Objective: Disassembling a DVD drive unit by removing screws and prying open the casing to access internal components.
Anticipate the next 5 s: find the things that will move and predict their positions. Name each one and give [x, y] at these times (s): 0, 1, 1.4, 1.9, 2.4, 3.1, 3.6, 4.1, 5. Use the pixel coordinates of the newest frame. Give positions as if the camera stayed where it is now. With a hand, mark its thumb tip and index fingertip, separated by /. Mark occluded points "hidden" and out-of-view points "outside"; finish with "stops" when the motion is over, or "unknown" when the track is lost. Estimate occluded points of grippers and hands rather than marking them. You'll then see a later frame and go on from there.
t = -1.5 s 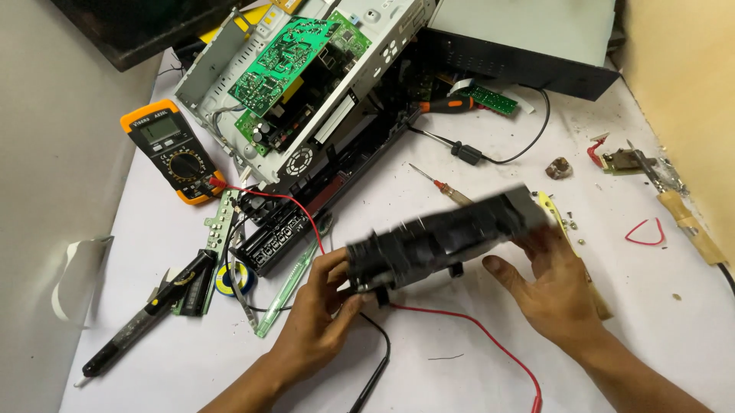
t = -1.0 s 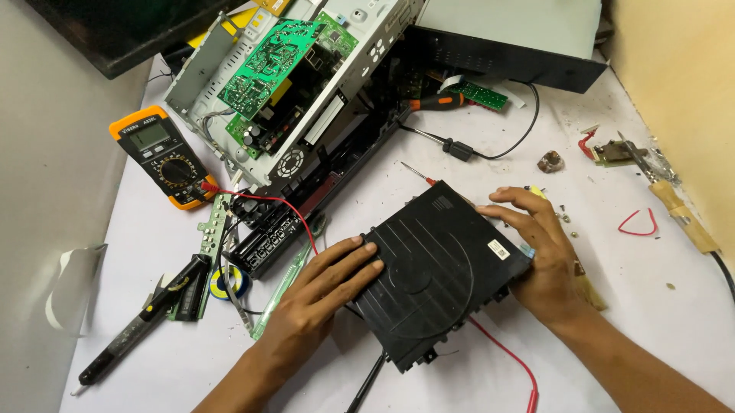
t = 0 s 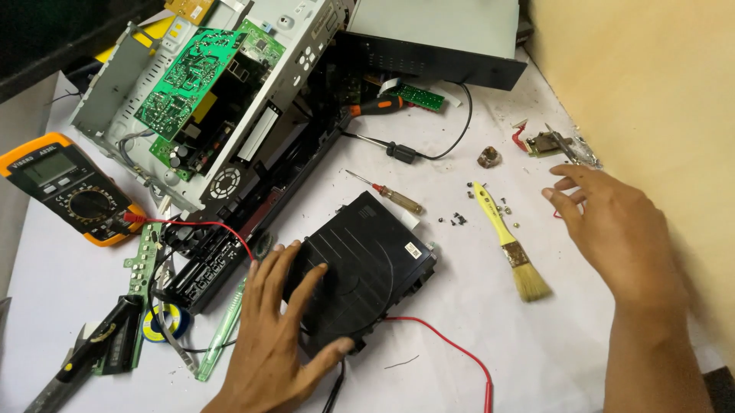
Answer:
black DVD drive unit: [358, 271] [328, 290] [310, 286] [298, 296] [289, 298] stops
stubby black-handled screwdriver: [392, 149] [382, 151] [387, 135] [297, 205] [294, 202] [297, 201] [299, 201] [289, 213] [382, 156]
left hand: [344, 335]/[323, 267] [339, 363]/[331, 280] [324, 342]/[306, 272] [319, 319]/[294, 258] stops
right hand: [549, 194]/[552, 178] [394, 185]/[405, 167] [393, 148]/[396, 127] [313, 205]/[300, 188] [308, 202]/[293, 184] [313, 199]/[298, 181] [314, 200]/[300, 181] [296, 212]/[297, 194] [382, 175]/[389, 162]

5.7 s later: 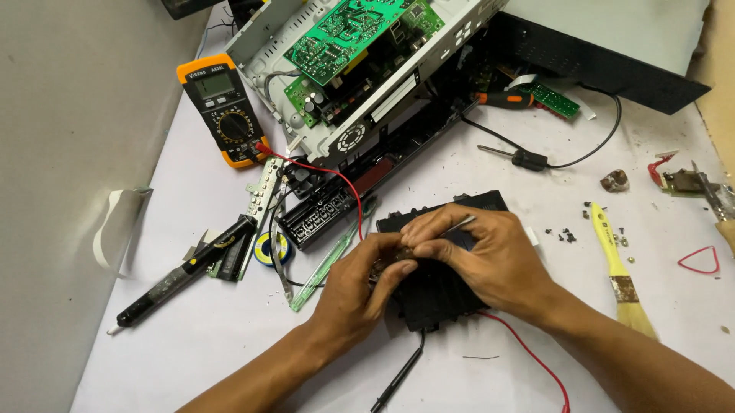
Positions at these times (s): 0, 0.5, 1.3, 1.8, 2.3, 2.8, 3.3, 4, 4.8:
clear-handled screwdriver with red collar: [423, 241] [405, 243] [398, 255] [483, 143] [449, 169] [446, 170] [446, 171] [436, 180] [433, 184]
left hand: [407, 265]/[402, 249] [399, 253]/[399, 239] [397, 266]/[368, 238] [428, 292]/[417, 225] [439, 319]/[420, 225] stops
right hand: [420, 240]/[421, 242] [452, 244]/[448, 233] [416, 261]/[404, 238] [478, 164]/[469, 113] [442, 187]/[455, 134] [437, 192]/[456, 117] [436, 192]/[457, 116] [424, 180]/[440, 162] [416, 188]/[453, 167]

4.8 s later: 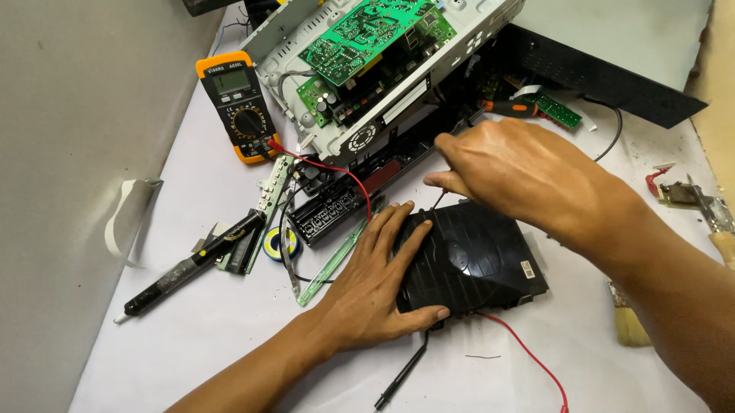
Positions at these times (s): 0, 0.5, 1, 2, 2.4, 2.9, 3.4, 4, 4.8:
clear-handled screwdriver with red collar: [449, 181] [439, 190] [446, 182] [448, 186] [449, 185] [451, 184] [461, 188] [545, 181] [550, 239]
left hand: [444, 312]/[429, 222] [443, 312]/[428, 223] [444, 312]/[429, 223] [445, 313]/[430, 224] [445, 313]/[430, 224] [437, 281]/[424, 216] [440, 215]/[438, 208] [434, 187]/[440, 194] [363, 306]/[367, 300]
right hand: [429, 186]/[465, 167] [440, 179]/[413, 166] [439, 201]/[449, 160] [431, 190]/[457, 168] [439, 185]/[460, 165] [465, 197]/[457, 184] [472, 189]/[466, 187] [539, 190]/[545, 174] [549, 241]/[558, 231]

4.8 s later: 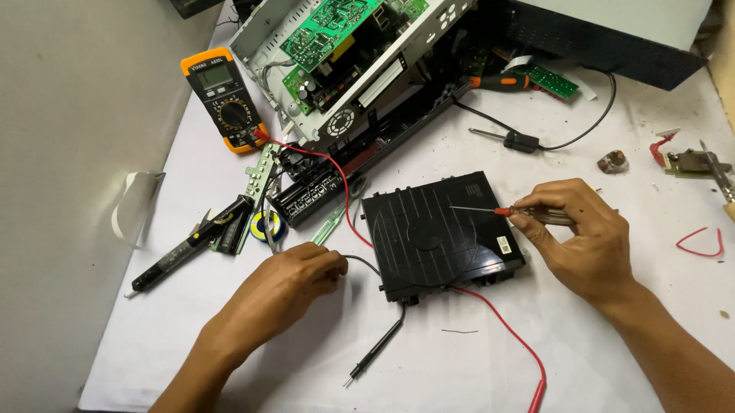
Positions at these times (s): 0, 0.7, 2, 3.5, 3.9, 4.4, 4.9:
black DVD drive unit: [440, 235] [438, 234] [445, 225] [447, 223] stops
clear-handled screwdriver with red collar: [514, 212] [506, 245] [441, 252] [446, 255] [443, 257] [449, 250] [442, 253]
left hand: [335, 283]/[339, 277] [435, 304]/[432, 252] [418, 288]/[405, 210] [415, 280]/[407, 203] stops
right hand: [514, 214]/[523, 203] [507, 249]/[531, 220] [424, 273]/[470, 255] [503, 238]/[462, 251] [467, 254]/[452, 251] [432, 270]/[458, 232] [478, 235]/[452, 258]

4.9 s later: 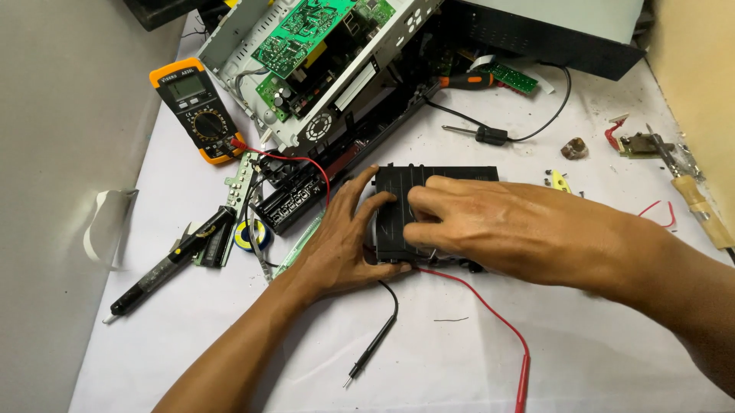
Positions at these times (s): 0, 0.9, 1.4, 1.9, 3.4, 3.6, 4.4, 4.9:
black DVD drive unit: [433, 215] [436, 207] [440, 204] [444, 204] [439, 214] [441, 214] [442, 216] [450, 215]
clear-handled screwdriver with red collar: [432, 243] hidden hidden hidden [467, 217] [462, 216] [492, 232] [513, 237]
left hand: [408, 273]/[394, 197] [434, 263]/[435, 250] [436, 262]/[441, 248] [440, 260]/[443, 252] [396, 266]/[377, 217] [405, 268]/[384, 204] [398, 218]/[375, 168] [449, 289]/[452, 252]
right hand: [463, 223]/[442, 247] [453, 239]/[464, 237] [478, 245]/[456, 247] [481, 247]/[463, 255] [452, 272]/[428, 165] [445, 257]/[427, 181] [486, 239]/[482, 230] [513, 259]/[503, 271]

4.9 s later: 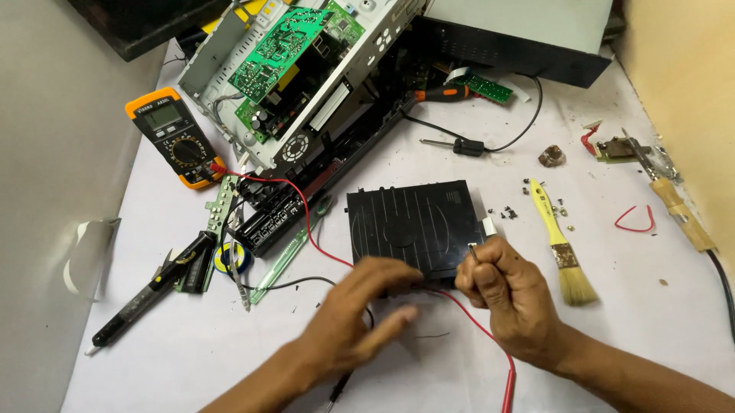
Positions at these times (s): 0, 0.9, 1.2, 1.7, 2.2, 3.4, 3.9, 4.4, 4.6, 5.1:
black DVD drive unit: [416, 233] [416, 233] [416, 233] [416, 233] [416, 233] [420, 215] [420, 214] stops
clear-handled screwdriver with red collar: [474, 255] [425, 298] [423, 302] [421, 317] [439, 324] [410, 274] [419, 279] [418, 279] [415, 275] hidden
left hand: [412, 310]/[415, 272] [407, 320]/[424, 284] [410, 322]/[422, 289] [415, 325]/[413, 305] [415, 343]/[417, 329] [379, 270]/[371, 222] [377, 266]/[371, 219] [376, 261]/[368, 216] [377, 259]/[367, 214] [370, 259]/[366, 212]
right hand: [474, 277]/[467, 289] [436, 293]/[432, 282] [433, 299]/[430, 285] [431, 328]/[423, 298] [430, 352]/[423, 307] [430, 293]/[406, 267] [425, 279]/[395, 270] [425, 269]/[392, 268] [424, 273]/[392, 267] [407, 276]/[384, 260]

